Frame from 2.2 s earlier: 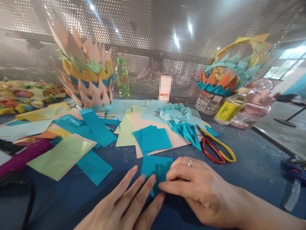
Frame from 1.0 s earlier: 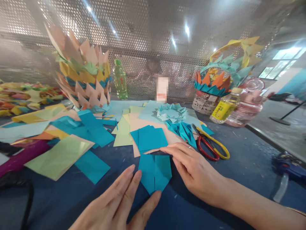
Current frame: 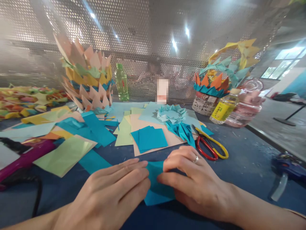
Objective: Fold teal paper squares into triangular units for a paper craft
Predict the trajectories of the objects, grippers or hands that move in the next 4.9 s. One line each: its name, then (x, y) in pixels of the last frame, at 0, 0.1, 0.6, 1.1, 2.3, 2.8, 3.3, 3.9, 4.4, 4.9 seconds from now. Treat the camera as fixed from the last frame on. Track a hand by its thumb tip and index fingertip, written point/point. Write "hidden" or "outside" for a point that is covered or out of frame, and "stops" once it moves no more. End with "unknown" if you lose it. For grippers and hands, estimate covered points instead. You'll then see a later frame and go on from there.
teal folded paper square: (156, 182) (154, 182) (159, 180) (156, 177) (158, 173) (158, 172) (160, 172) (155, 169) (153, 169) (152, 171)
left hand: (136, 188)/(152, 185) (136, 175)/(152, 180) (145, 182)/(161, 181) (142, 173)/(156, 182) (150, 172)/(148, 182) (151, 171)/(147, 182) (150, 173)/(156, 181) (149, 186)/(155, 186) (148, 189)/(153, 190) (137, 195)/(145, 192)
right hand: (168, 175)/(160, 183) (167, 175)/(161, 183) (167, 176)/(168, 185) (164, 183)/(169, 193) (181, 183)/(171, 197) (181, 182)/(170, 196) (181, 181)/(169, 194) (177, 187)/(165, 196) (175, 191)/(166, 197) (173, 193)/(165, 196)

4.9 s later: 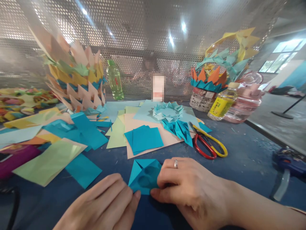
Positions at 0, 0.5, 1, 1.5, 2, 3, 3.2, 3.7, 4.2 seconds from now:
teal folded paper square: (145, 176) (147, 178) (149, 179) (149, 179) (147, 179) (149, 182) (149, 181) (150, 180) (152, 180)
left hand: (126, 206)/(137, 200) (131, 200)/(137, 202) (136, 205)/(146, 198) (140, 212)/(150, 210) (141, 205)/(150, 210) (145, 186)/(151, 182) (141, 184)/(147, 184) (144, 177)/(141, 189) (146, 179)/(147, 191)
right hand: (168, 200)/(159, 204) (176, 177)/(155, 175) (162, 191)/(164, 195) (158, 190)/(161, 186) (154, 184)/(161, 185) (153, 187)/(160, 185) (154, 187)/(160, 185) stops

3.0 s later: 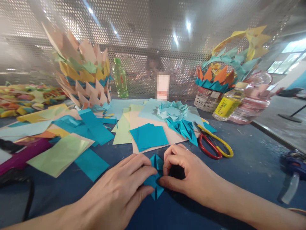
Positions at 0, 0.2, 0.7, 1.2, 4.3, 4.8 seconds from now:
left hand: (152, 181)/(158, 177) (148, 179)/(154, 179) (150, 172)/(148, 184) (154, 173)/(154, 186) unknown
right hand: (159, 183)/(166, 181) (159, 182)/(166, 180) (159, 186)/(167, 179) (159, 184)/(167, 179) (174, 170)/(162, 161) (169, 163)/(163, 168)

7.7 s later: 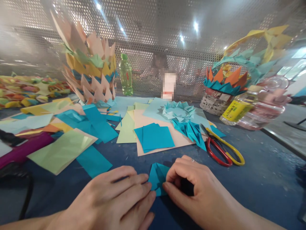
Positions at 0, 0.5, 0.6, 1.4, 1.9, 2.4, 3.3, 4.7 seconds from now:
teal folded paper square: (157, 180) (157, 180) (158, 180) (160, 182) (161, 184) (161, 190) (159, 196) (159, 195)
left hand: (152, 201)/(159, 197) (154, 204)/(158, 198) (154, 206)/(158, 198) (153, 207)/(152, 211) (149, 166)/(160, 162) (156, 171)/(166, 170) (146, 195)/(161, 193) (161, 216)/(164, 212)
right hand: (169, 182)/(173, 192) (170, 181)/(174, 191) (171, 182)/(173, 190) (180, 179)/(168, 174) (182, 183)/(171, 178) (180, 182)/(172, 177) (164, 224)/(169, 202) (170, 193)/(168, 204)

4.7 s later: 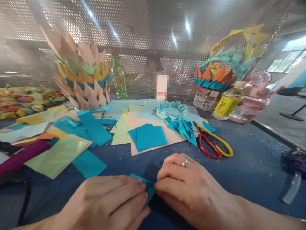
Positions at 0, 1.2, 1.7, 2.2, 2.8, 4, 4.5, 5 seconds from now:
teal folded paper square: (148, 188) (140, 184) (142, 187) (143, 189) (143, 189) (141, 183) (137, 186) (141, 188)
right hand: (158, 186)/(157, 196) (163, 189)/(151, 206) (151, 190)/(154, 191) (153, 184)/(158, 189) (157, 183)/(160, 186) (152, 187)/(149, 192) (154, 187)/(150, 192) (158, 189)/(158, 197)

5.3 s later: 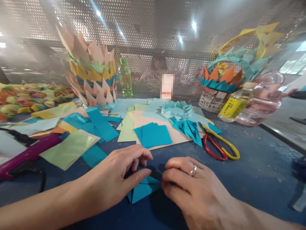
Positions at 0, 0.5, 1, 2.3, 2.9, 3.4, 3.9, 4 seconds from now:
teal folded paper square: (142, 188) (148, 212) (150, 212) (156, 179) (158, 179) stops
left hand: (146, 167)/(150, 164) (141, 195)/(159, 199) (139, 191)/(162, 211) (144, 169)/(147, 177) (144, 181)/(156, 191) (153, 185)/(157, 196) (150, 190)/(163, 190) (148, 188)/(166, 188)
right hand: (170, 183)/(164, 193) (171, 184)/(162, 191) (169, 186)/(160, 191) (162, 193)/(160, 183) (163, 185)/(163, 191) (163, 186)/(171, 195) (166, 186)/(173, 196) (166, 186)/(173, 196)

